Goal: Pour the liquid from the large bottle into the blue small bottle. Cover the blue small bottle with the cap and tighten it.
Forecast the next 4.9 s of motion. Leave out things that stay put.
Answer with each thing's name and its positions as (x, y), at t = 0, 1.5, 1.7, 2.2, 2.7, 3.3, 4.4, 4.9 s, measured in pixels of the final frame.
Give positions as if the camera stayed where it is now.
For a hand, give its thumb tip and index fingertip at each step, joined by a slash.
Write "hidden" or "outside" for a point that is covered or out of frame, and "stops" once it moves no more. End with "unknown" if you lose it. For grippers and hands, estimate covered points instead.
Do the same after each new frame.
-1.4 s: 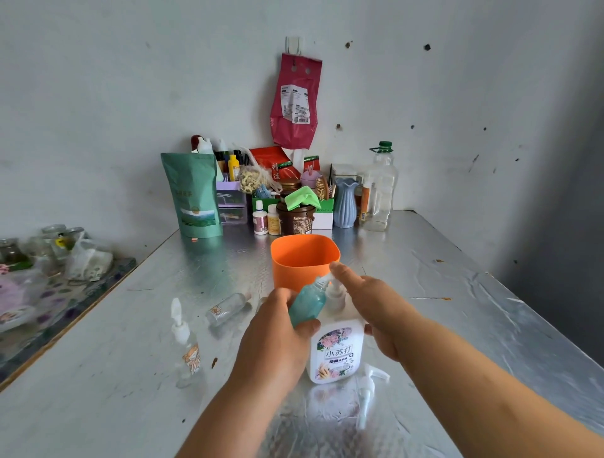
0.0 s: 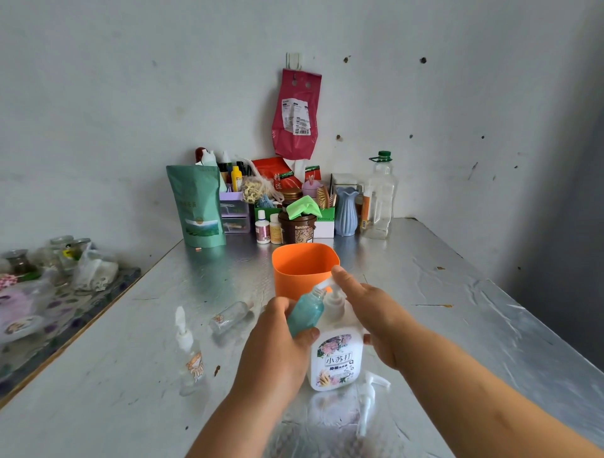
white pump cap: (369, 393) (369, 393) (369, 393) (369, 393) (369, 393) (369, 393) hidden (389, 326)
left hand: (317, 322)/(303, 303) (311, 319)/(309, 303) (309, 317)/(307, 301) (313, 316)/(316, 294) (313, 322)/(310, 298) (308, 328)/(300, 310) (317, 331)/(305, 319) (316, 330)/(306, 315)
right hand: (331, 265)/(325, 292) (331, 258)/(326, 289) (328, 259)/(323, 288) (324, 264)/(321, 289) (323, 268)/(322, 284) (349, 277)/(342, 300) (361, 383)/(381, 364) (382, 333)/(382, 339)

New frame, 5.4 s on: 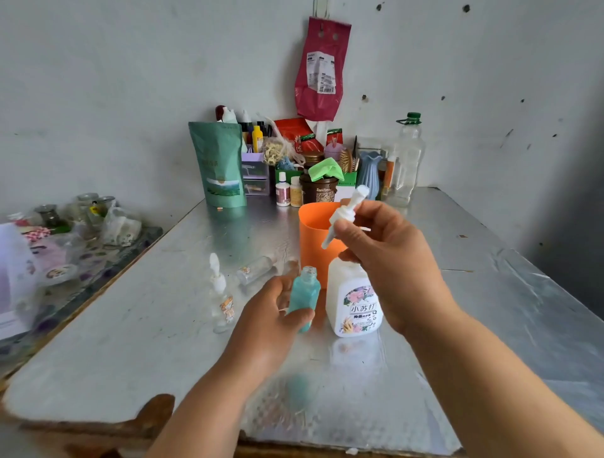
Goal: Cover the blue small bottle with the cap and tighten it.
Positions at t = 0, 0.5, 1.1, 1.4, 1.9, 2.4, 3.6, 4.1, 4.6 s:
small blue bottle: (304, 297) (283, 324) (279, 340) (277, 342) (279, 341) (279, 338) (279, 339) (278, 340) (273, 339)
white pump cap: (344, 213) (288, 285) (280, 300) (280, 301) (279, 300) (273, 300) (274, 298) stops
left hand: (309, 309)/(306, 285) (290, 333)/(286, 308) (285, 334)/(284, 315) (285, 336)/(284, 318) (286, 338)/(284, 312) (286, 340)/(284, 314) (289, 340)/(282, 318) (288, 339)/(281, 316) (285, 338)/(279, 310)
right hand: (336, 217)/(336, 212) (281, 301)/(286, 291) (265, 328)/(280, 301) (267, 315)/(274, 302) (268, 308)/(275, 298) (266, 307)/(277, 296) (265, 310)/(280, 298) (265, 307)/(279, 303) (264, 302)/(279, 298)

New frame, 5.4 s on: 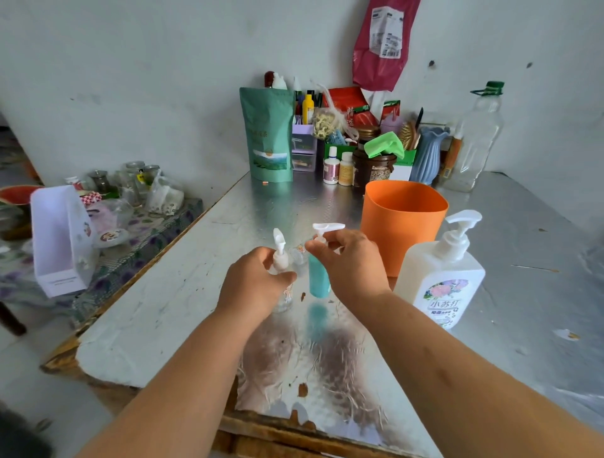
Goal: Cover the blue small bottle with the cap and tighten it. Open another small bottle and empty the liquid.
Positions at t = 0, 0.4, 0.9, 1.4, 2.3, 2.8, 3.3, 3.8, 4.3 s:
small blue bottle: (319, 275) (292, 269) (285, 271) stops
white pump cap: (322, 233) (292, 229) (286, 236) stops
small clear pump bottle with orange sticker: (282, 281) (257, 277) (252, 266) stops
small clear bottle: (349, 254) (349, 254) (349, 254) (343, 255) (347, 282) (379, 315) (385, 329) stops
small white cap with gold top: hidden hidden hidden (339, 243) (365, 274) (387, 299) (411, 317) stops
left hand: (295, 270)/(283, 258) (277, 245)/(270, 244) (264, 230)/(256, 230) (265, 223)/(237, 202) (339, 281)/(327, 274) (401, 317)/(392, 303) (407, 337)/(411, 308) (411, 335)/(407, 305) (412, 333)/(409, 304)
right hand: (307, 237)/(318, 236) (281, 232)/(293, 230) (273, 252)/(290, 235) (338, 287)/(336, 271) (351, 310)/(343, 290) (392, 337)/(401, 321) (398, 313)/(401, 307) (401, 314)/(407, 282) (403, 310)/(398, 276)

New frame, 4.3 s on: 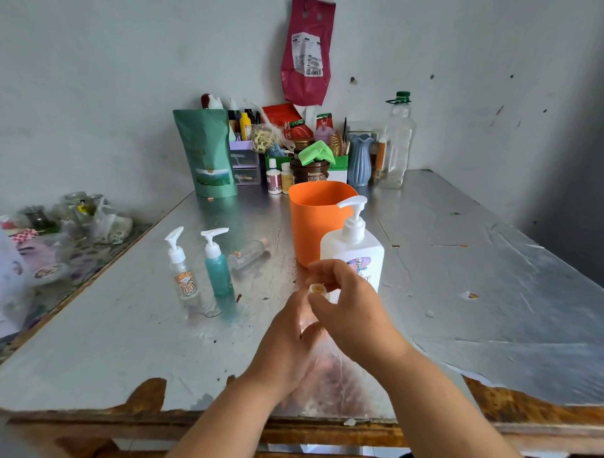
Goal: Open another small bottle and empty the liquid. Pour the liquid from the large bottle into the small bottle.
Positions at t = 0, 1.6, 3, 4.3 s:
small clear bottle: (311, 310) (328, 218) (334, 225) (335, 216)
small white cap with gold top: (317, 291) (372, 324) stops
left hand: (329, 312)/(325, 286) (339, 230)/(329, 222) (342, 236)/(331, 225) (343, 230)/(332, 215)
right hand: (312, 290)/(308, 262) (350, 190)/(345, 202) (353, 188)/(353, 185) (352, 189)/(350, 184)

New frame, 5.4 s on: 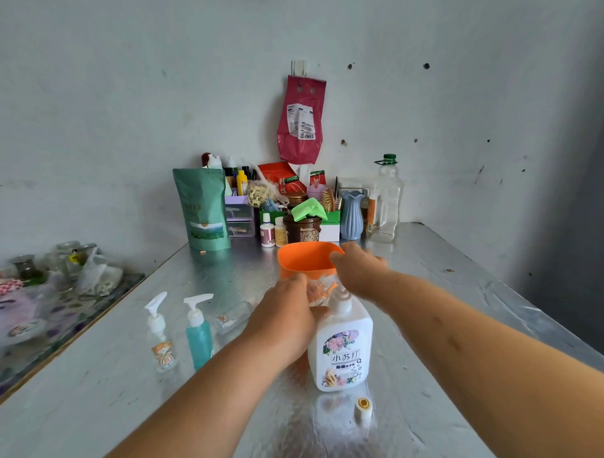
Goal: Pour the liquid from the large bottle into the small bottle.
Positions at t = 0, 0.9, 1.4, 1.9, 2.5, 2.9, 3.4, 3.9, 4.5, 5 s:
right hand: (342, 267)/(337, 260) (344, 269)/(335, 258) (342, 258)/(337, 248) (339, 265)/(337, 261) (334, 254)/(339, 250) (338, 256)/(337, 255) (331, 249)/(343, 243) (331, 246)/(344, 243) (337, 266)/(332, 254) (338, 260)/(335, 255)

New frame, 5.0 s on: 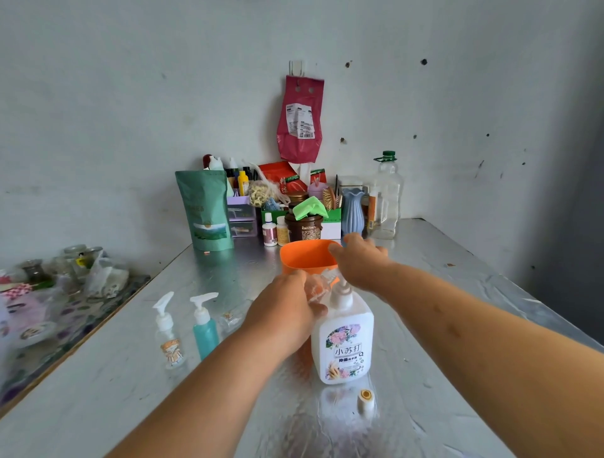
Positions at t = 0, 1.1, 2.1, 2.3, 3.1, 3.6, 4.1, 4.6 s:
left hand: (326, 303)/(318, 279) (324, 298)/(319, 285) (323, 299)/(319, 286) (323, 304)/(316, 289) (323, 302)/(315, 285) (317, 305)/(310, 281) (313, 312)/(304, 297) (317, 305)/(304, 287)

